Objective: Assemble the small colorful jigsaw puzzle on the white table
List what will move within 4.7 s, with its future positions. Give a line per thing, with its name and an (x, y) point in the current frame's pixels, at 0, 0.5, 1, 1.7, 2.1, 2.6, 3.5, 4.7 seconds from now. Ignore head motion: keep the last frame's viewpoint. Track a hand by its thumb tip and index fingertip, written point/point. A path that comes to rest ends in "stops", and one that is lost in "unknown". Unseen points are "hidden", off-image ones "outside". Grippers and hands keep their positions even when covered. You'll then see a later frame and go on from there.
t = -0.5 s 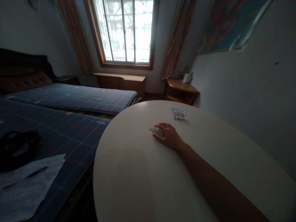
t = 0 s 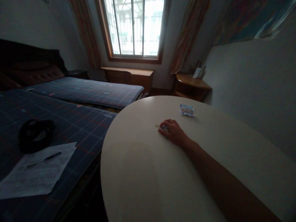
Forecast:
pile of small colorful jigsaw pieces: (165, 128) (163, 127) (172, 131) (173, 128) (168, 127) (159, 123) (168, 122) (165, 119)
right hand: (160, 130)/(160, 127) (160, 126)/(161, 125) (178, 121)/(174, 118) (183, 113)/(172, 114) (167, 144)/(171, 123) (153, 128)/(157, 115) (187, 124)/(183, 123) (198, 134)/(194, 132)

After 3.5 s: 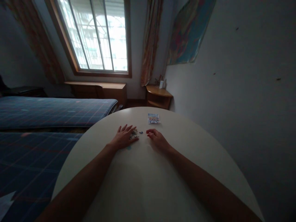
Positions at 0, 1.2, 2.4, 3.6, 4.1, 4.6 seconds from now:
pile of small colorful jigsaw pieces: (134, 134) (129, 132) (133, 131) (157, 149) (158, 147) (158, 146)
left hand: (138, 138)/(136, 127) (149, 136)/(150, 136) (142, 133)/(136, 124) (155, 139)/(156, 141) (157, 160)/(158, 154) (158, 155)/(158, 157)
right hand: (149, 133)/(146, 132) (157, 140)/(155, 139) (158, 150)/(157, 138) (166, 153)/(164, 149) (171, 151)/(166, 149) (166, 150)/(163, 147)

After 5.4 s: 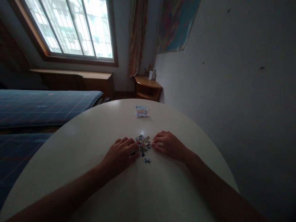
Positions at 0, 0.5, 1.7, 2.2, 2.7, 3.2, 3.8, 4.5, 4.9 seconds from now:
left hand: (137, 154)/(138, 149) (137, 151)/(138, 149) (130, 150)/(131, 149) (127, 146)/(129, 148) (123, 137)/(125, 139) (134, 144)/(136, 143) (128, 137)/(129, 139) (134, 144)/(137, 142) (134, 145)/(136, 143)
right hand: (153, 145)/(152, 146) (150, 146)/(147, 142) (147, 147)/(147, 147) (147, 147)/(144, 147) (156, 136)/(152, 135) (155, 138)/(151, 135) (148, 144)/(146, 142) (152, 137)/(148, 135) (149, 142)/(146, 140)

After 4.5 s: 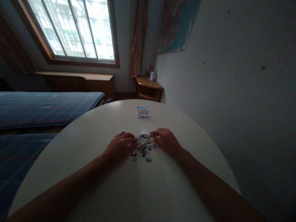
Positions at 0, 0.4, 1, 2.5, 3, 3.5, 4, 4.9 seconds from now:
left hand: (136, 143)/(138, 141) (135, 144)/(137, 143) (134, 143)/(135, 142) (132, 149)/(132, 147) (131, 143)/(131, 143) (129, 142)/(129, 144) (131, 144)/(133, 143) (131, 141)/(131, 141)
right hand: (153, 137)/(149, 134) (150, 141)/(147, 140) (153, 137)/(151, 135) (144, 146)/(142, 141) (145, 144)/(145, 144) (147, 140)/(147, 142) (148, 141)/(147, 136) (147, 144)/(148, 143)

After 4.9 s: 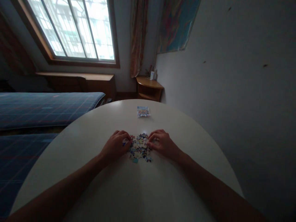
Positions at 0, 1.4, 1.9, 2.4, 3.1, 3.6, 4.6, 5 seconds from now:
left hand: (131, 141)/(131, 141) (138, 148)/(141, 147) (136, 146)/(137, 146) (135, 157)/(138, 153) (134, 153)/(134, 150) (132, 149)/(131, 150) (131, 150)/(132, 150) (130, 145)/(130, 145)
right hand: (147, 144)/(148, 143) (147, 148)/(144, 146) (148, 155)/(145, 154) (149, 155)/(147, 155) (148, 160)/(146, 159) (150, 152)/(149, 153) (141, 158)/(142, 158) (145, 153)/(141, 139)

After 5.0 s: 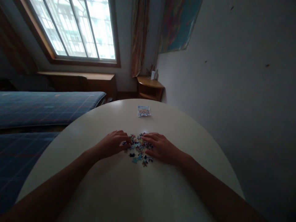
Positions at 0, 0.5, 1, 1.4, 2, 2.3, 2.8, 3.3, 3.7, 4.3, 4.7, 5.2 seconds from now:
left hand: (130, 145)/(130, 145) (133, 148)/(138, 140) (134, 148)/(141, 141) (134, 143)/(138, 141) (137, 143)/(138, 141) (136, 141)/(136, 141) (133, 137)/(132, 137) (134, 138)/(135, 139) (137, 140)/(138, 138) (141, 152)/(140, 135) (138, 147)/(138, 134) (136, 145)/(135, 132)
right hand: (145, 152)/(141, 139) (144, 161)/(139, 143) (143, 152)/(141, 137) (145, 148)/(143, 136) (145, 145)/(142, 141) (146, 144)/(143, 143) (148, 139)/(145, 138) (147, 140)/(145, 135) (147, 141)/(145, 132) (147, 142)/(147, 132) (143, 159)/(139, 138) (142, 161)/(139, 140)

